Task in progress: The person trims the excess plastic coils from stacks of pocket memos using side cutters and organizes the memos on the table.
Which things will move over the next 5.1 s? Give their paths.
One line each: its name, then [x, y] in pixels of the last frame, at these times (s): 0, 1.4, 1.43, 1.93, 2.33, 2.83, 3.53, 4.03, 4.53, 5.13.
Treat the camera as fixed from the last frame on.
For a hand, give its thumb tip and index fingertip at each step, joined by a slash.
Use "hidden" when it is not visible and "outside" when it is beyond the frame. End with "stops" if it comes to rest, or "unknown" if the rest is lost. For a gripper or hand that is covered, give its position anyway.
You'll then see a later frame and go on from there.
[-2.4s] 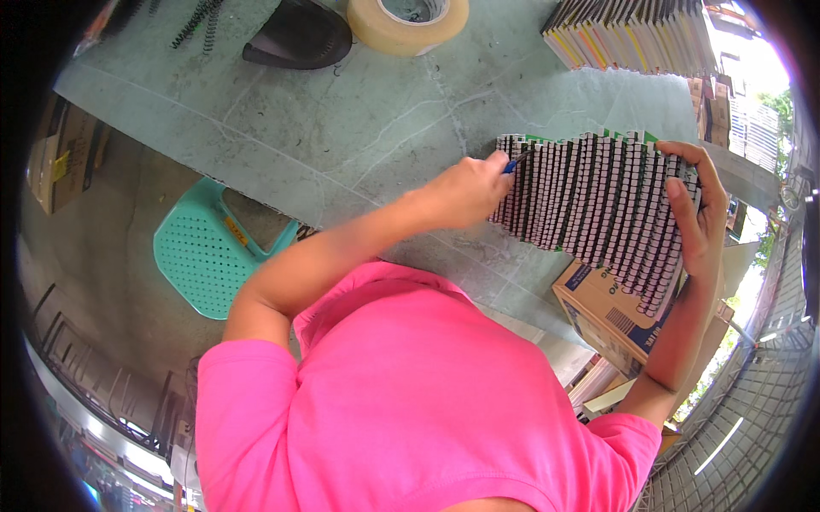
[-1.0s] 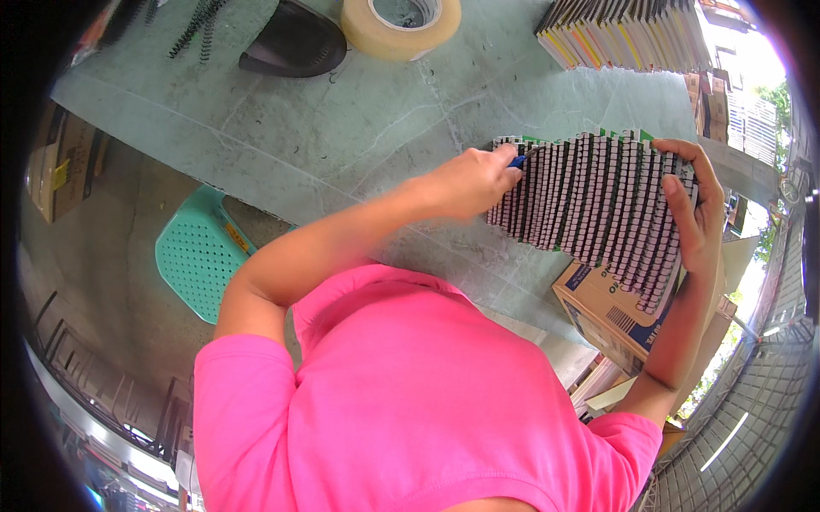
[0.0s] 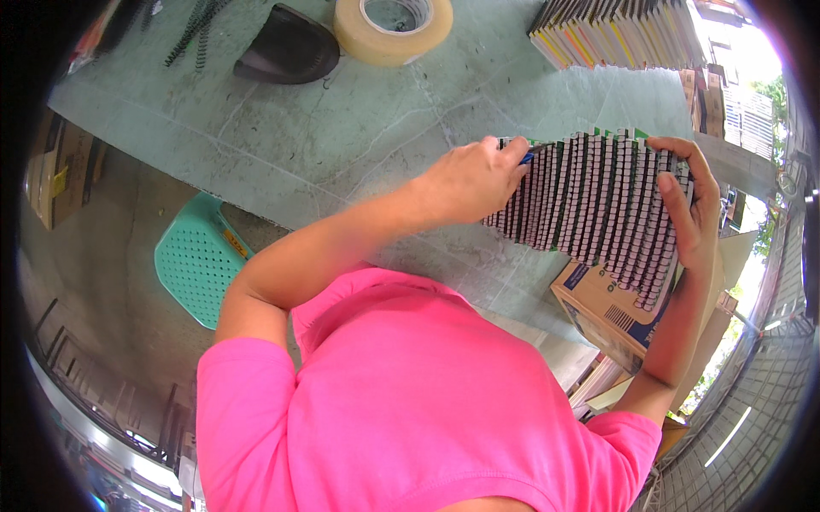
blue-handled side cutters: [524, 159] [532, 174] [539, 150] [542, 173] [537, 172] [545, 167] [562, 187] [528, 141] [555, 177] [559, 156]
left hand: [522, 169]/[510, 157] [545, 160]/[535, 170] [543, 162]/[531, 165] [550, 152]/[543, 176] [548, 165]/[539, 178] [554, 162]/[547, 174] [567, 159]/[566, 192] [542, 158]/[528, 159] [563, 152]/[560, 185] [555, 171]/[538, 156]

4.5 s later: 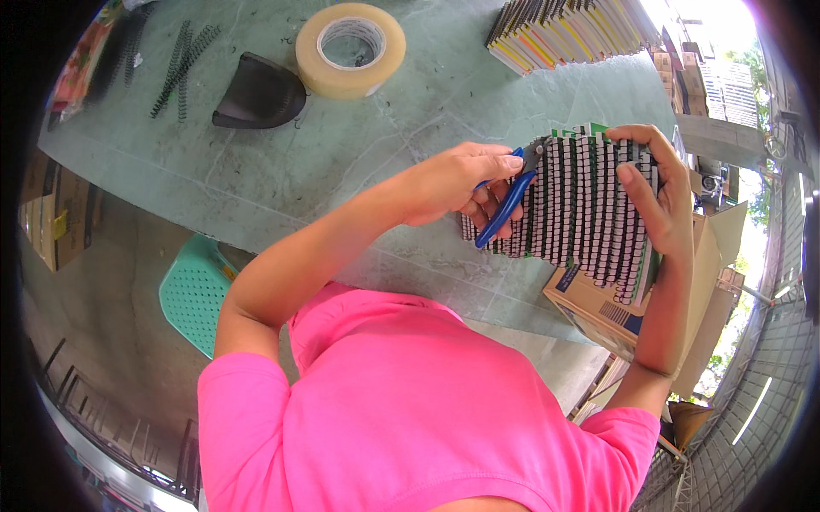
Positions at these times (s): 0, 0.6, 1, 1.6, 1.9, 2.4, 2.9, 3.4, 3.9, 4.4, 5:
blue-handled side cutters: [516, 183] [520, 162] [529, 180] [536, 171] [536, 165] [547, 177] [560, 186] [561, 178] [576, 190] [573, 187] [584, 159]
stack of green spiral pocket memos: [570, 204] [570, 204] [570, 204] [573, 203] [570, 205] [577, 204] [586, 210] [590, 211] [589, 210] [595, 210] [596, 210]
left hand: [519, 157]/[524, 189] [516, 177]/[500, 165] [534, 163]/[532, 192] [533, 142]/[539, 179] [538, 146]/[537, 166] [544, 157]/[546, 188] [546, 156]/[550, 192] [550, 142]/[571, 192] [564, 168]/[560, 197] [563, 166]/[546, 193] [569, 171]/[554, 170]
right hand: [621, 171]/[619, 141] [620, 169]/[618, 142] [619, 171]/[619, 143] [583, 160]/[580, 123] [588, 156]/[582, 126] [620, 68]/[586, 128] [614, 71]/[598, 126] [614, 72]/[596, 127] [615, 70]/[595, 127] [626, 65]/[596, 121] [624, 61]/[594, 124]

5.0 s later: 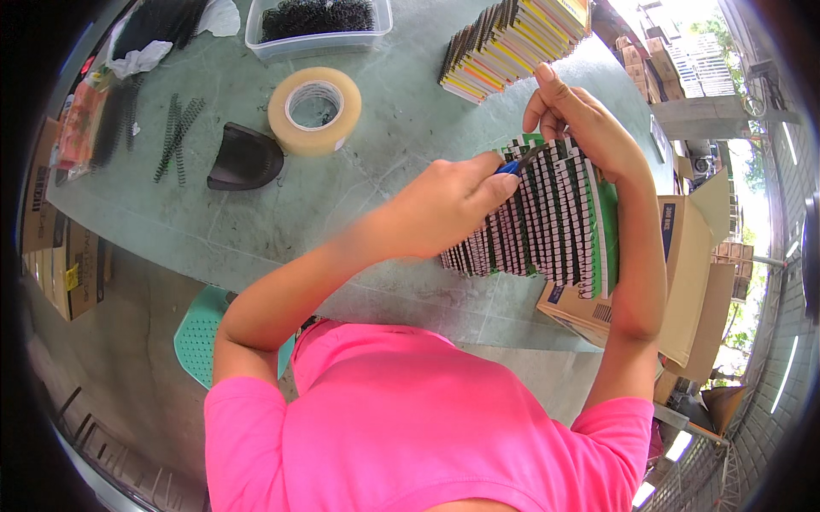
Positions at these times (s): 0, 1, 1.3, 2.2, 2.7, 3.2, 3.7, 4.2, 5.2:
blue-handled side cutters: [510, 169] [528, 193] [515, 174] [340, 217] stops
stack of green spiral pocket memos: [542, 214] [551, 216] [551, 216] [583, 215] [518, 222] [518, 201] [532, 187] [532, 181] [552, 172]
left hand: [508, 184]/[500, 187] [526, 159]/[536, 208] [503, 189]/[494, 160] [580, 282]/[599, 229] [516, 152]/[508, 167] [471, 175]/[475, 186] [461, 198]/[443, 181] [467, 190]/[448, 175] [482, 72]/[472, 77]
right hand: [538, 65]/[533, 134] [537, 62]/[513, 113] [569, 42]/[530, 83] [741, 89]/[695, 75] [431, 281]/[398, 267] [518, 255]/[471, 240] [573, 177]/[541, 162] [595, 189]/[570, 164] [684, 204]/[669, 172]

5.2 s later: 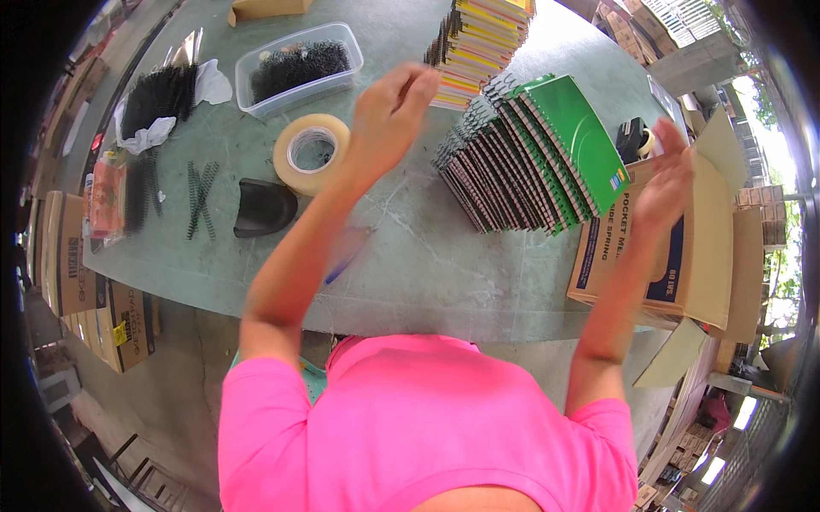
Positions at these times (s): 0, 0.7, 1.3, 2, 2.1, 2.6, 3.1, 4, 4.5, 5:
blue-handled side cutters: [348, 250] [391, 205] [415, 178] stops
stack of green spiral pocket memos: [533, 159] [515, 173] stops
left hand: [435, 84]/[435, 90] [386, 228]/[383, 209] [423, 190]/[415, 176] [422, 194]/[416, 174] [420, 195]/[414, 174] [421, 193]/[417, 169] [419, 196]/[416, 176] [420, 190]/[419, 166] [417, 190]/[417, 166] [421, 192]/[420, 173]
right hand: [680, 153]/[657, 124] [510, 126]/[519, 82] [518, 117]/[524, 84] stops

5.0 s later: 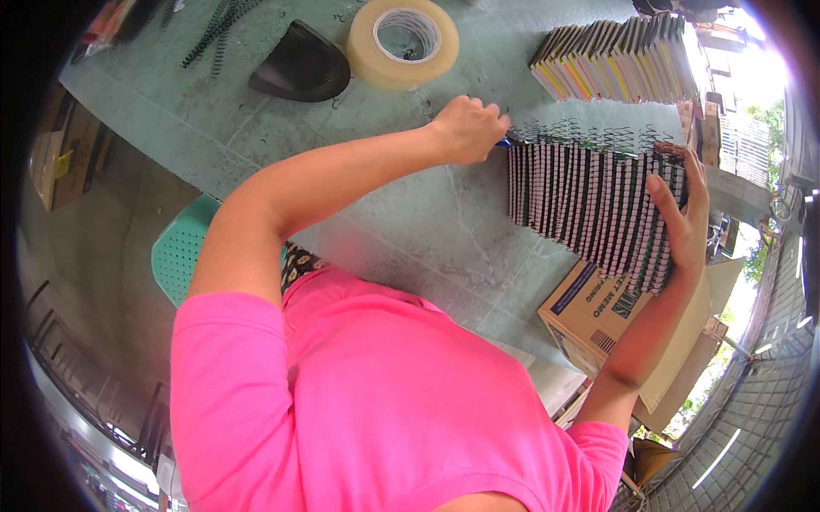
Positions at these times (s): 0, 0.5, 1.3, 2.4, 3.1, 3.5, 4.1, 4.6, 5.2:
blue-handled side cutters: [501, 140] [507, 125] [499, 136] [514, 138] [518, 139] [528, 135] [536, 139] [546, 129] [537, 131]
left hand: [476, 146]/[487, 129] [483, 135]/[501, 112] [474, 142]/[496, 118] [482, 141]/[498, 122] [488, 145]/[505, 126] [492, 138]/[507, 122] [501, 141]/[517, 126] [511, 133]/[526, 113] [505, 133]/[521, 116]

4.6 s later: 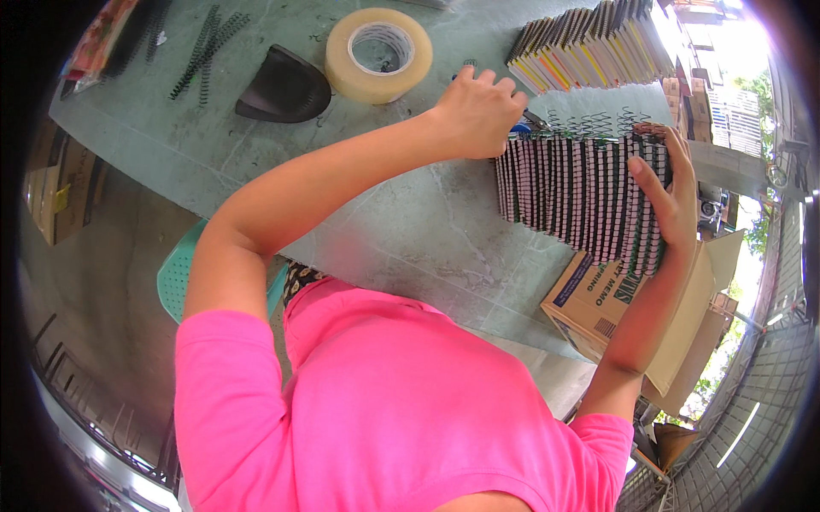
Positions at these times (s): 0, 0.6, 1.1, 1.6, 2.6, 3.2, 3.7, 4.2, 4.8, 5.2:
blue-handled side cutters: [520, 124] [512, 128] [521, 133] [527, 138] [470, 155] [354, 154] stops
stack of green spiral pocket memos: [584, 197] [582, 196] [583, 198] [583, 198] [582, 194] [586, 196] [599, 193] [603, 192] stops
left hand: [490, 132]/[503, 110] [484, 133]/[498, 114] [489, 137]/[503, 118] [497, 141]/[508, 124] [493, 146]/[490, 146] [397, 264]/[423, 246] [523, 123]/[516, 116] [494, 100]/[479, 96] [491, 144]/[509, 133] [473, 144]/[484, 138]

